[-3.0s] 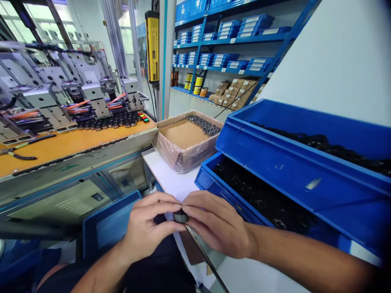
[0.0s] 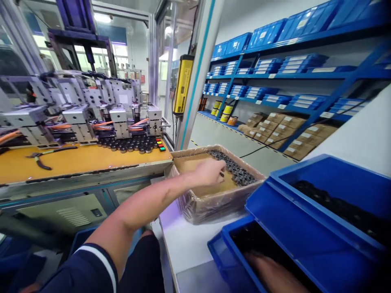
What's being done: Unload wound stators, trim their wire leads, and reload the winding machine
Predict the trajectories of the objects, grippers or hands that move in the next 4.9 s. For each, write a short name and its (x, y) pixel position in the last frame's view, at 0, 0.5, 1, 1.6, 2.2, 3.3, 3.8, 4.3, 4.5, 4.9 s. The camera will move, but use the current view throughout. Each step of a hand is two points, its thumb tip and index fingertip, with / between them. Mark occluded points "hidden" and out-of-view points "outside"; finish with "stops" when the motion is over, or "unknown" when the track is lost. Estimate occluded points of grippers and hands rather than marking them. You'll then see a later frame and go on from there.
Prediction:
steel stator core: (222, 172) (125, 267) outside outside outside outside (133, 289) (133, 286) outside outside
black plastic insulator cap: hidden (230, 237) outside outside outside hidden hidden hidden hidden hidden
left hand: (224, 181)/(224, 173) (125, 285)/(134, 252) outside outside outside outside outside/(148, 282) outside/(147, 273) outside/(161, 292) outside

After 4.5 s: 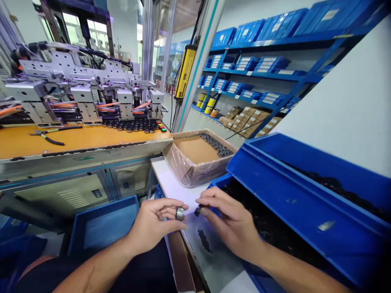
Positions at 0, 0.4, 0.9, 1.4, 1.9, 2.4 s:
steel stator core: (180, 214) (192, 222) (189, 220) (199, 228) (195, 229) (198, 223)
black plastic insulator cap: (197, 211) (198, 222) (195, 223) (204, 231) (195, 223) (198, 217)
left hand: (189, 229)/(186, 208) (201, 239)/(196, 214) (197, 241)/(193, 212) (202, 241)/(197, 216) (200, 241)/(197, 219) (198, 234)/(198, 213)
right hand: (204, 207)/(198, 204) (205, 220)/(200, 217) (199, 227)/(197, 219) (204, 237)/(203, 224) (204, 231)/(200, 225) (205, 227)/(201, 219)

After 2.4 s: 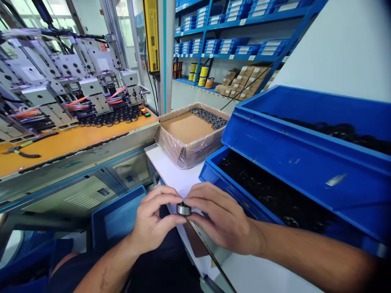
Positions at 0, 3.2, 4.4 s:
wire cutters with black and green handles: (22, 148) (22, 148) (40, 124)
left hand: (186, 221)/(183, 199) (81, 203)/(82, 202) (9, 181)/(11, 171)
right hand: (191, 213)/(184, 207) (46, 157)/(37, 145) (61, 126)/(62, 133)

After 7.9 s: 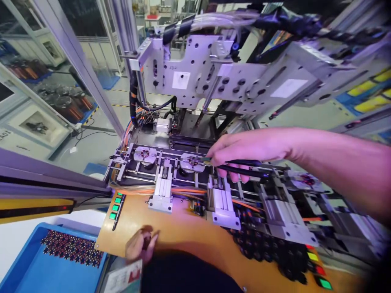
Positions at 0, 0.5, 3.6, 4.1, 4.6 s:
wire cutters with black and green handles: (227, 165) (226, 167) outside (190, 238) (191, 238)
left hand: (154, 235)/(152, 238) (154, 234)/(154, 237) (168, 249)/(165, 236) (186, 265)/(183, 246) (124, 219)/(120, 216)
right hand: (211, 166)/(220, 174) (208, 170)/(223, 176) outside/(227, 290) (200, 245)/(202, 252) outside/(263, 280)

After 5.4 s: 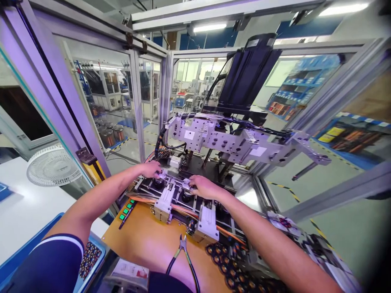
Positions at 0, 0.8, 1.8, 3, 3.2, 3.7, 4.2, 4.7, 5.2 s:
copper-wound stator: (160, 173) (147, 233) (143, 237) stops
copper-wound stator: (191, 185) (154, 237) (151, 241) stops
copper-wound stator: (230, 201) (230, 201) (232, 202) (148, 229) stops
copper-wound stator: (285, 221) (285, 221) (289, 225) (155, 233) stops
unwound stator with black insulators: hidden hidden hidden hidden outside (195, 282) (174, 255) (162, 226) (161, 170)
left hand: (162, 174)/(164, 169) (148, 236)/(149, 237) (238, 211)/(237, 205) (136, 250)/(138, 241) (151, 245)/(155, 237) outside/(209, 275) (169, 256)/(175, 244) (154, 230)/(152, 214) (143, 239)/(141, 218)
right hand: (186, 189)/(186, 184) (157, 243)/(152, 246) (282, 225)/(286, 226) outside outside outside/(202, 289) (173, 257)/(168, 255) (159, 223)/(154, 225) (161, 171)/(159, 173)

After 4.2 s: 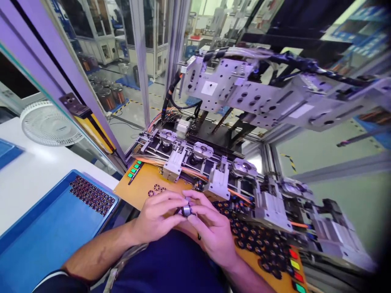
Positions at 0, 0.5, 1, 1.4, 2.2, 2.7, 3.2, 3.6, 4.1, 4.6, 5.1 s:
unwound stator with black insulators: (186, 211) (173, 186) (171, 132) stops
unwound stator with black insulators: hidden hidden hidden hidden hidden (232, 228) (212, 221) (213, 168) (206, 146) stops
left hand: (184, 214)/(192, 205) (167, 190)/(165, 176) (153, 194)/(150, 178) (155, 196)/(152, 179) (166, 151)/(168, 138) (175, 148)/(176, 129) (212, 227)/(218, 216) (191, 205)/(192, 184) (177, 196)/(182, 185) (177, 196)/(182, 188) (192, 171)/(199, 162)
right hand: (188, 215)/(183, 213) (173, 185)/(167, 186) (172, 133)/(168, 135) (170, 135)/(168, 137) (201, 154)/(188, 144) (232, 232)/(227, 226) (214, 228)/(212, 223) (214, 172)/(209, 173) (208, 149)/(203, 151) (208, 148)/(205, 152) (215, 154)/(206, 151)

